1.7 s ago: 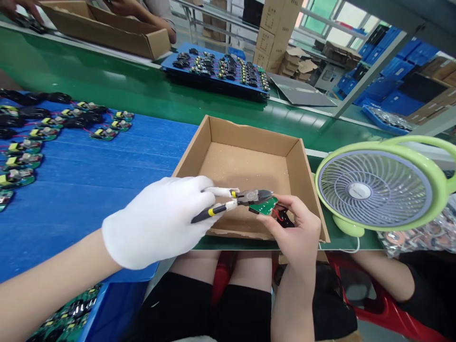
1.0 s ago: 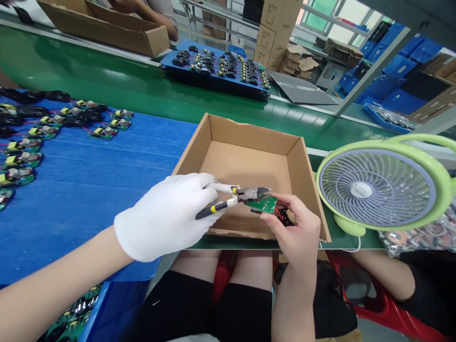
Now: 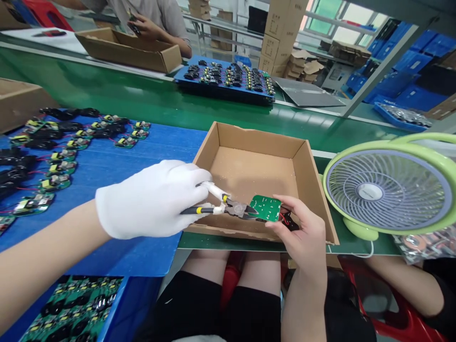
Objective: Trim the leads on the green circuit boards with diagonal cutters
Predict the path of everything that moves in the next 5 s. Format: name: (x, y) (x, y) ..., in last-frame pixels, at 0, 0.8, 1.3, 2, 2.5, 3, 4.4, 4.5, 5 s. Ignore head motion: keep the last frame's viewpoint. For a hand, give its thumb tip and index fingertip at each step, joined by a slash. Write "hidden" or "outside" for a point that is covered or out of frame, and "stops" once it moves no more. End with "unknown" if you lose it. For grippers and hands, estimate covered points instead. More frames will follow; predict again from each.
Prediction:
diagonal cutters with black and yellow handles: (222, 206) (224, 209) (223, 211) (224, 215) (223, 217) (223, 216) (224, 206) stops
green circuit board with black cable: (266, 209) (264, 212) (262, 214) (264, 218) stops
left hand: (201, 201)/(207, 201) (205, 204)/(204, 202) (198, 202)/(201, 205) (198, 205)/(193, 212) (192, 205)/(189, 214) (193, 205)/(194, 210) (196, 202)/(200, 205) stops
right hand: (263, 216)/(269, 200) (259, 219)/(267, 201) (258, 220)/(263, 204) (259, 223)/(264, 204) (256, 224)/(263, 207) (258, 227)/(266, 206) (261, 225)/(265, 207) (263, 225)/(265, 208) (267, 224)/(266, 208)

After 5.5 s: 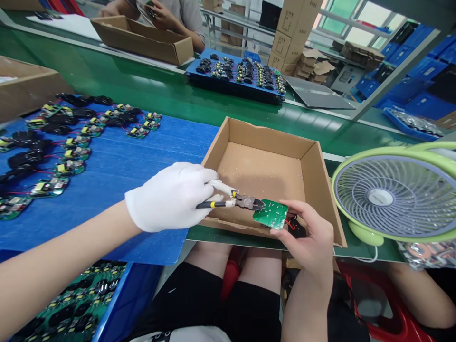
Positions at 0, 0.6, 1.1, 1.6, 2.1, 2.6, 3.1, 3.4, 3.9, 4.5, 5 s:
diagonal cutters with black and yellow handles: (234, 199) (244, 203) (249, 202) (252, 206) (253, 205) (253, 205) (254, 204) (255, 203) (255, 203) (253, 201) (254, 205)
green circuit board with black cable: (272, 215) (273, 208) (274, 205) stops
left hand: (208, 194)/(208, 198) (218, 203)/(222, 202) (223, 204)/(225, 204) (223, 209)/(215, 215) (224, 206)/(218, 211) (225, 207)/(220, 210) (226, 208)/(220, 211) (226, 207)/(220, 211) (226, 206)/(226, 208) (228, 210)/(235, 204) (229, 210)/(238, 206)

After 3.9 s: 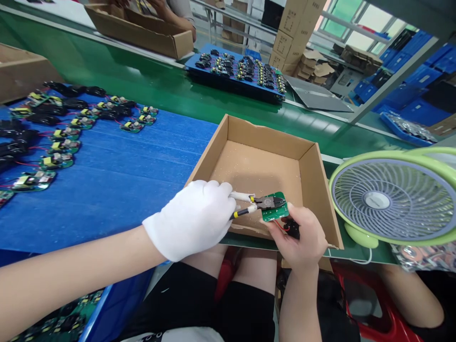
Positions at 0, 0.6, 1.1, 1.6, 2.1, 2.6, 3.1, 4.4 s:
green circuit board with black cable: (275, 207) (275, 208) (276, 206) (275, 207) (276, 206) (276, 206) (276, 207) (269, 219)
left hand: (223, 206)/(223, 208) (225, 209)/(232, 203) (226, 210)/(235, 206) (224, 210)/(231, 209) (224, 209)/(230, 207) (224, 209)/(227, 212) (222, 209)/(221, 216) (222, 208)/(227, 206)

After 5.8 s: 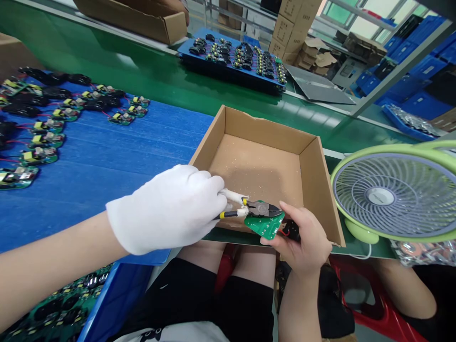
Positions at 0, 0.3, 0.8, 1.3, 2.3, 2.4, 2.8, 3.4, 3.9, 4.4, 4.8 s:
diagonal cutters with black and yellow handles: (245, 208) (243, 209) (243, 200) (244, 211) (242, 205) (241, 207) (236, 212) stops
green circuit board with black cable: (266, 221) (263, 222) (264, 219) (265, 211) (264, 209) (264, 208) (265, 209) stops
left hand: (211, 197)/(208, 209) (208, 200)/(205, 212) (213, 200)/(214, 201) (211, 208)/(218, 213) (218, 206)/(221, 207) (217, 207)/(220, 209) (210, 205)/(211, 210) (207, 204)/(211, 209) (206, 201)/(203, 213) (207, 204)/(208, 212) (206, 204)/(210, 209)
right hand: (262, 222)/(273, 206) (262, 222)/(268, 214) (263, 224)/(271, 213) (262, 214)/(272, 212) (262, 212)/(270, 214) (262, 210)/(271, 214) (264, 212)/(271, 213) (262, 218)/(269, 215) (263, 219)/(269, 219) (265, 223)/(271, 215) (262, 220)/(271, 215)

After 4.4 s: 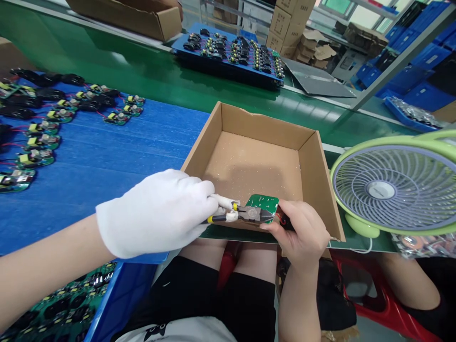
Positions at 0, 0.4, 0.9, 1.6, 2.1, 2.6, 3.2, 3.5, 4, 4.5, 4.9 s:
diagonal cutters with black and yellow handles: (235, 213) (237, 212) (235, 207) (231, 197) (228, 193) (234, 194) (239, 200) (240, 202) (244, 201) (238, 215) (239, 216)
green circuit board with black cable: (262, 209) (262, 209) (264, 209) (264, 210) (264, 208) (264, 207) (267, 204) (268, 203) (268, 201) (265, 214) (266, 214)
left hand: (205, 203)/(206, 211) (204, 203)/(208, 208) (206, 201)/(206, 206) (207, 195)/(205, 197) (202, 192)/(204, 191) (207, 192)/(213, 193) (203, 204)/(217, 202) (200, 206)/(209, 213) (211, 205)/(211, 215) (192, 221)/(205, 229) (193, 219)/(201, 233)
right hand: (263, 220)/(269, 212) (260, 217)/(270, 212) (262, 220)/(269, 213) (269, 221)/(271, 215) (267, 218)/(272, 210) (265, 208)/(271, 206) (263, 209)/(273, 205) (267, 215)/(275, 206) (269, 214)/(274, 207) (267, 228)/(269, 223) (265, 226)/(274, 219)

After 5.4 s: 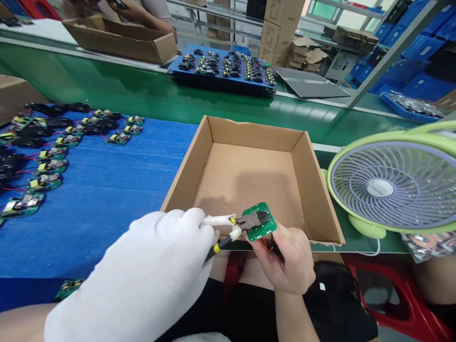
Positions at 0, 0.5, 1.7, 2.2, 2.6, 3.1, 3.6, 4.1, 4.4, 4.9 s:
left hand: (186, 235)/(197, 251) (184, 234)/(195, 249) (184, 232)/(193, 250) (182, 231)/(193, 250) (183, 229)/(191, 252) (184, 229)/(193, 248) (181, 231)/(194, 241) (183, 230)/(197, 243) (185, 232)/(199, 244) (184, 232)/(196, 247)

